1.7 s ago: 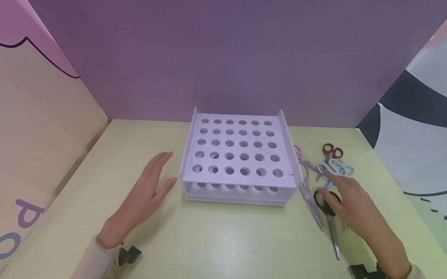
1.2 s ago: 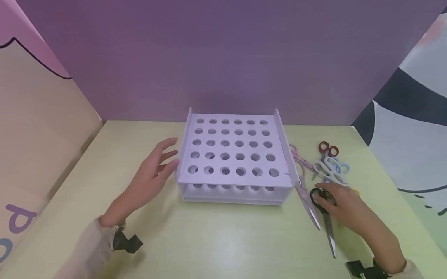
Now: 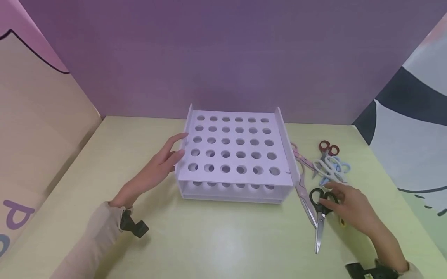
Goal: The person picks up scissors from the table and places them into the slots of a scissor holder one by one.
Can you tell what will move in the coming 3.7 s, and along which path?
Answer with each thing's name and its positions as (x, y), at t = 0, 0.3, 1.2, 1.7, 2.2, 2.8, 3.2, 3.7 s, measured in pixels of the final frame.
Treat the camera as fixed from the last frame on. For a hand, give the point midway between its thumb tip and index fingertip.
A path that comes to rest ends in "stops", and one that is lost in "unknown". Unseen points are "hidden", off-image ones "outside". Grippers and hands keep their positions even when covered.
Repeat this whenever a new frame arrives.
black-handled scissors: (321, 215) (320, 214) (320, 217) (323, 209) (324, 199) (333, 192) (334, 188) (337, 181)
right hand: (325, 192) (325, 187) (328, 190) (336, 184) (341, 179) (355, 173) (358, 168) (364, 160)

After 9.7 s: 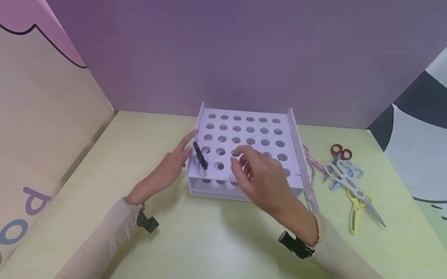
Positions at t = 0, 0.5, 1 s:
right hand: (243, 159) (264, 163) (286, 168)

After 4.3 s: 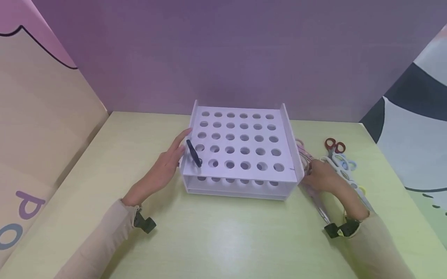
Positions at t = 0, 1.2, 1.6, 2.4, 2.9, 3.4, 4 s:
large dusty pink scissors: (312, 190) (314, 163) (321, 157) (327, 148) (331, 140) (337, 129) (320, 125)
right hand: (309, 176) (327, 147) (337, 141) (350, 134) (357, 130) (376, 123) (355, 117)

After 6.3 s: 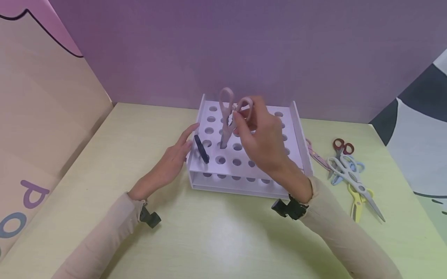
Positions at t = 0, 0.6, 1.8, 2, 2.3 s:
large dusty pink scissors: (228, 128) (222, 134) stops
right hand: (245, 114) (234, 126) (263, 129) (272, 133) (286, 135)

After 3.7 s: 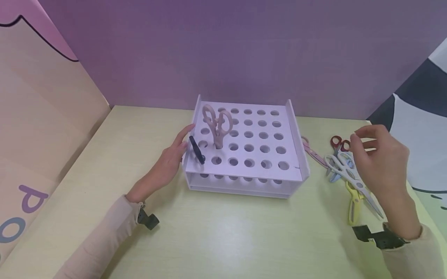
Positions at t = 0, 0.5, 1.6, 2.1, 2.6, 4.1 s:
right hand: (360, 135) (348, 147) (339, 159) (341, 158) (344, 160) (354, 149)

